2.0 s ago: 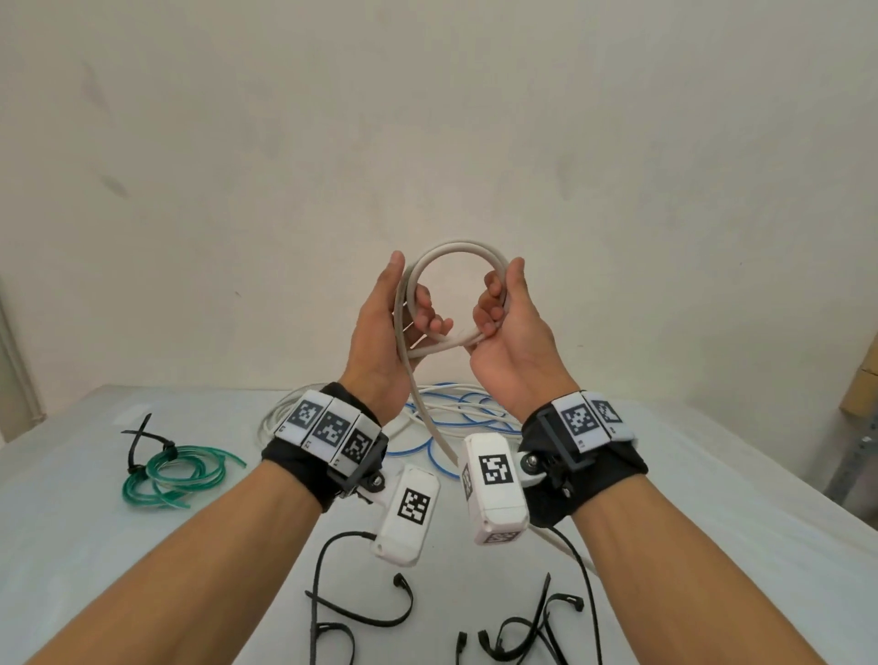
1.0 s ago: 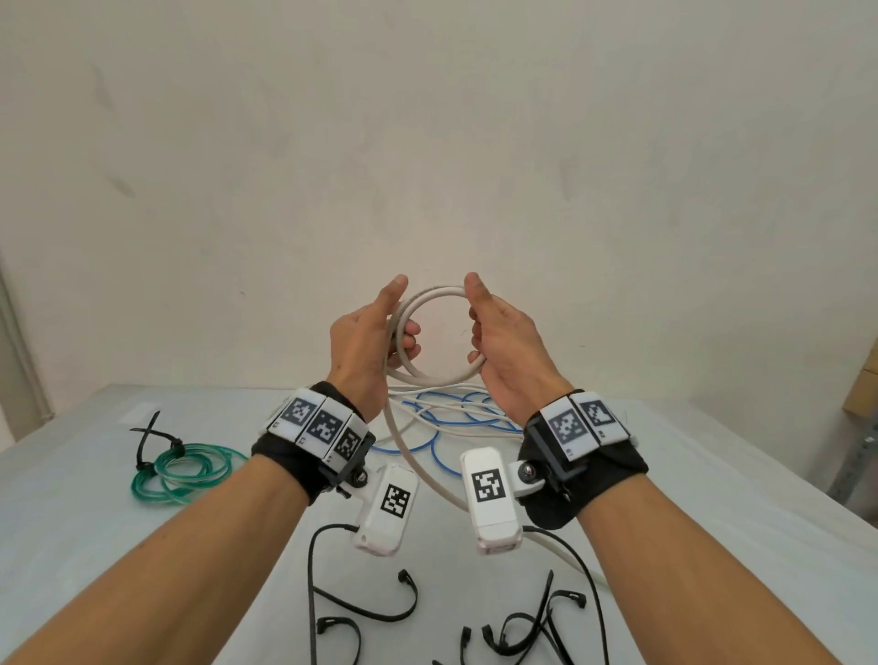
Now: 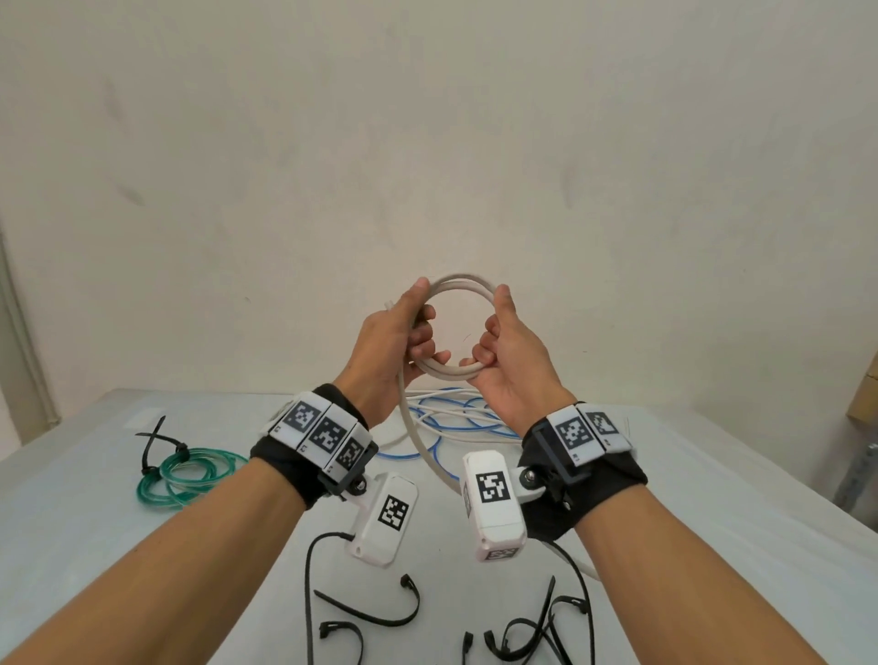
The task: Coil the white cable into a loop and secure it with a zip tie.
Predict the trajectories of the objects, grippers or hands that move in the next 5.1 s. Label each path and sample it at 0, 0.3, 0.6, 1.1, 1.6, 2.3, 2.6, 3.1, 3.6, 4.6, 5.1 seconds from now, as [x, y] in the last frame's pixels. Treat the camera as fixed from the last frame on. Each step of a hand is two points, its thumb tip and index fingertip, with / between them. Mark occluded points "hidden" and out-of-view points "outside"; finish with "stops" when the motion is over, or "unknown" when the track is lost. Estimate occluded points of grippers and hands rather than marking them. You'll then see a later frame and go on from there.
thick off-white cable: [451, 330] [457, 332] [445, 328] [402, 315] [431, 386] [442, 406] [443, 411] [451, 390] [450, 400] [449, 393] [436, 384]
left hand: [423, 281]/[431, 313] [433, 289]/[442, 307] [414, 284]/[409, 305] [362, 282]/[375, 303] [412, 343]/[403, 353] [453, 350]/[435, 362] [456, 349]/[441, 368] [435, 368]/[427, 364] [435, 319]/[455, 349] [436, 344]/[418, 344] [451, 331]/[436, 347]
right hand: [503, 291]/[497, 330] [508, 291]/[500, 332] [483, 294]/[469, 333] [433, 379]/[448, 393] [501, 358]/[493, 360] [475, 355]/[441, 341] [468, 351]/[436, 354] [487, 323]/[468, 357] [476, 336]/[454, 360] [463, 316]/[455, 365] [463, 294]/[472, 358]

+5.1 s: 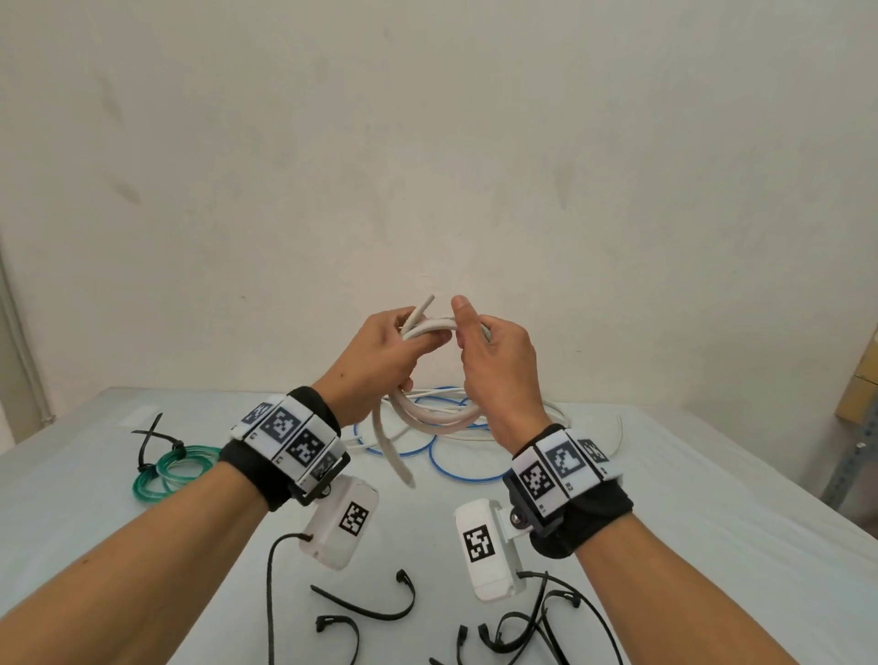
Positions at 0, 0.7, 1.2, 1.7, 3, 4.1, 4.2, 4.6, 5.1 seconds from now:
thick off-white cable: [432, 381] [405, 364] [403, 398] [395, 406] [405, 417] [412, 393] [412, 396] [400, 401] [360, 420]
left hand: [447, 329]/[432, 345] [355, 297]/[365, 333] [388, 308]/[386, 358] [415, 329]/[390, 363] [422, 344]/[406, 369] [400, 338]/[390, 359] [405, 333]/[392, 356] [422, 336]/[415, 341] [366, 366]/[372, 371]
right hand: [458, 293]/[467, 355] [403, 363]/[409, 400] [419, 356]/[413, 408] [416, 349]/[400, 421] [418, 368]/[435, 383] [423, 348]/[444, 385] [425, 347]/[440, 386] [415, 343]/[429, 377] [402, 470]/[420, 480]

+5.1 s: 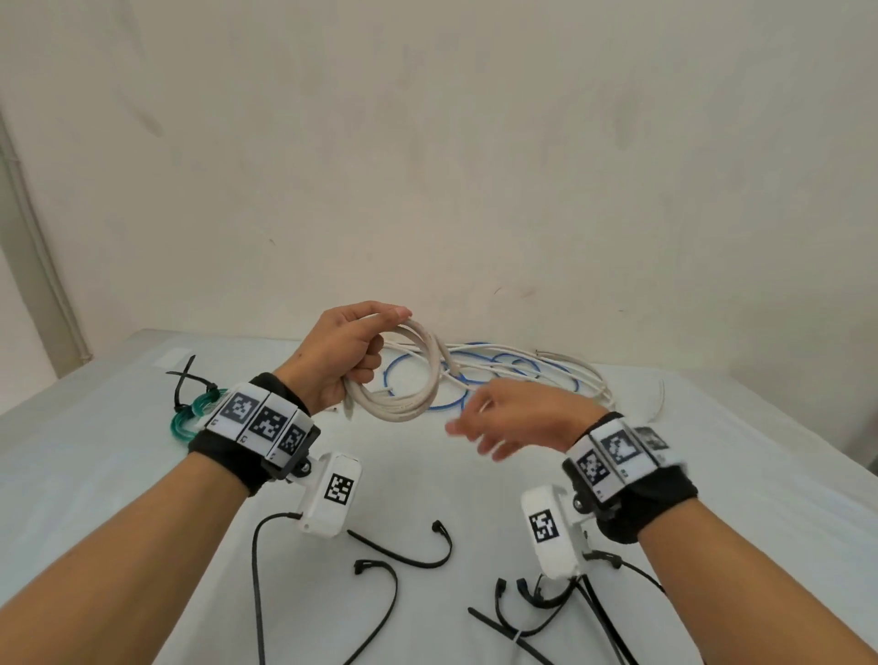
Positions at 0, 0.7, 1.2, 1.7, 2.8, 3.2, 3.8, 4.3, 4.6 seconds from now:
thick off-white cable: [397, 370] [405, 382] [408, 366] [431, 377] [443, 391] [442, 398] [438, 370] stops
black zip tie: [414, 562] [424, 521] [476, 387] [446, 347] [480, 341] [485, 350] [473, 353] [473, 355] [467, 346]
left hand: [404, 314]/[410, 319] [418, 322]/[419, 328] [419, 303]/[410, 317] [416, 295]/[412, 319] [461, 311]/[478, 319] [465, 325]/[471, 342] [458, 329]/[462, 337] [459, 327]/[463, 333] [456, 319]/[458, 329]
right hand: [441, 424]/[458, 434] [447, 499]/[455, 497] [508, 355]/[512, 351] [469, 320]/[483, 329] [483, 310]/[488, 304] [487, 316]/[488, 315] [473, 325]/[478, 331] [473, 329]/[475, 335] [476, 321]/[467, 327]

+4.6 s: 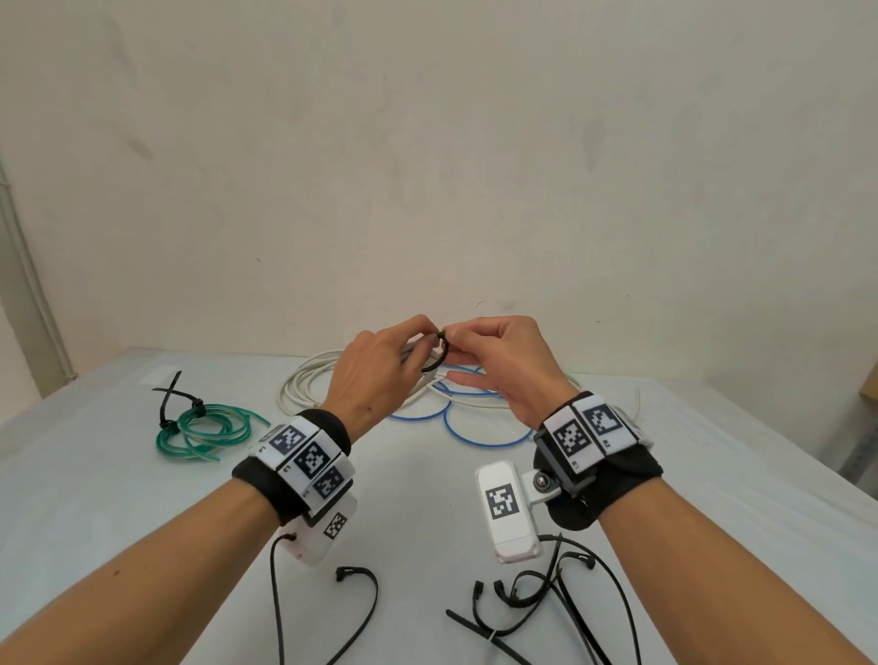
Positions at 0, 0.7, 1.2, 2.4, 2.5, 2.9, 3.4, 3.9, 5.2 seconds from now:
thick off-white cable: [418, 378] [408, 391] [413, 400] [424, 398] [427, 399] [421, 378] [426, 375] [394, 364] [245, 457]
black zip tie: [442, 357] [438, 356] [444, 359] [440, 337] [442, 333] [446, 307] [448, 307] [394, 282] [292, 429]
left hand: [433, 332]/[435, 341] [432, 334]/[438, 348] [449, 327]/[453, 337] [439, 325]/[449, 340] [439, 326]/[454, 340] [437, 315]/[448, 309] [447, 309]/[453, 311] [385, 320]/[374, 314] [230, 424]/[211, 426]
right hand: [452, 334]/[443, 339] [451, 330]/[449, 333] [459, 320]/[455, 325] [443, 305]/[439, 320] [445, 302]/[442, 315] [452, 285]/[448, 297] [456, 278]/[454, 291] [424, 323]/[434, 348] [389, 404]/[397, 428]

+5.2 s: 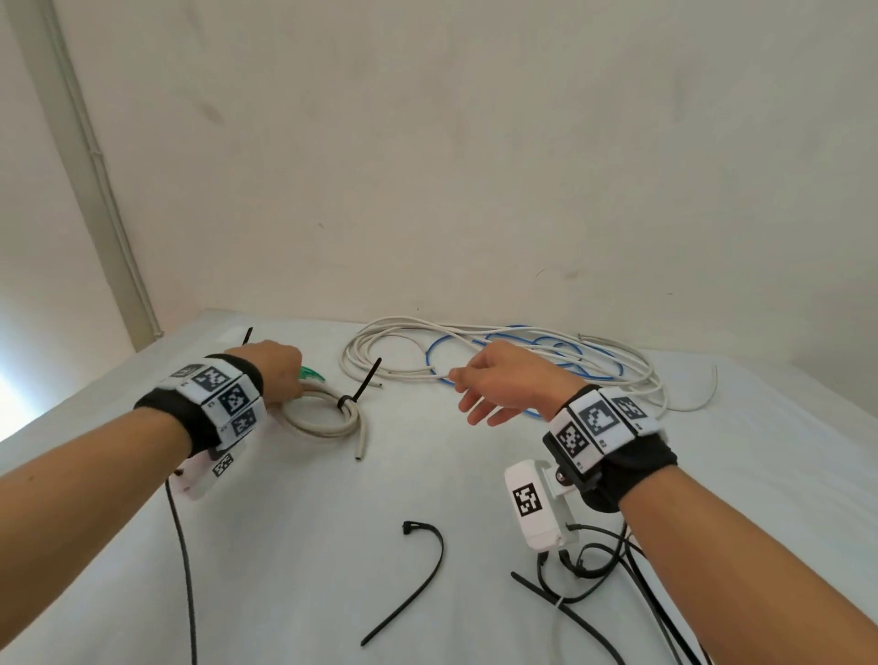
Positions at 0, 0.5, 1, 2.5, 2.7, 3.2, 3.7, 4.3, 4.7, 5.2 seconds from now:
thick off-white cable: [320, 411] [324, 420] [328, 430] stops
black zip tie: [361, 388] hidden hidden [371, 358] stops
thin white cable: hidden hidden [461, 311] [464, 295] [484, 303] [504, 321] [512, 317] [504, 296] [499, 288] [475, 224]
left hand: [300, 382]/[283, 383] [416, 380]/[420, 374] [439, 301]/[433, 305] [456, 230]/[446, 244] [496, 249]/[486, 264] [517, 270]/[499, 262] [520, 266]/[515, 254] [457, 265]/[464, 275] [499, 215]/[469, 251] [432, 179]/[424, 183]
right hand: [452, 369]/[460, 394] [507, 357]/[493, 370] [512, 366]/[508, 379] [532, 308]/[528, 314] [537, 261]/[532, 263] [537, 278]/[498, 297] [542, 252]/[530, 288] [547, 257]/[538, 291] [525, 242]/[516, 278] [521, 303]/[501, 305]

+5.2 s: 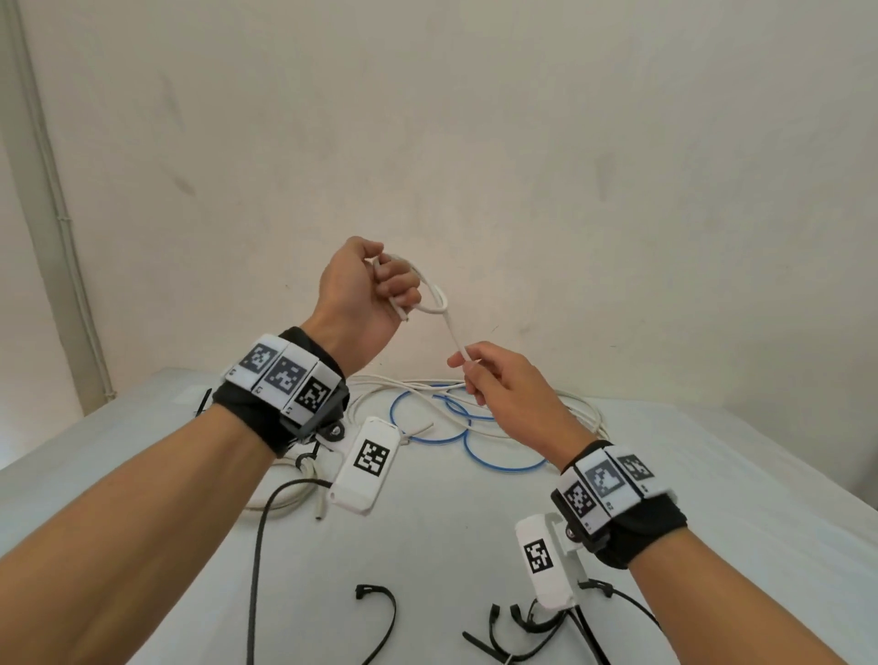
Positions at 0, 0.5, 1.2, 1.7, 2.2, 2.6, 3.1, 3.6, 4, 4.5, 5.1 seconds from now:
thin white cable: [423, 293] [440, 318] [454, 353] [446, 352] [449, 353] [453, 362] [447, 333] [488, 307] [489, 312] [466, 355] [448, 362]
left hand: [384, 255]/[375, 261] [435, 307]/[434, 304] [452, 287]/[457, 326] [429, 300]/[422, 325] [436, 299]/[423, 327] [459, 284]/[413, 323] [427, 265]/[400, 311] [487, 341]/[452, 398] [418, 340]/[426, 342] [429, 338]/[459, 352] [436, 298]/[430, 343]
right hand: [468, 362]/[449, 365] [458, 354]/[431, 348] [479, 323]/[461, 327] [465, 319]/[447, 334] [455, 325]/[457, 323] [455, 317]/[473, 321] [468, 266]/[459, 311] [535, 250]/[514, 294] [549, 270]/[526, 301] [498, 294]/[490, 337] [460, 349]/[473, 307]

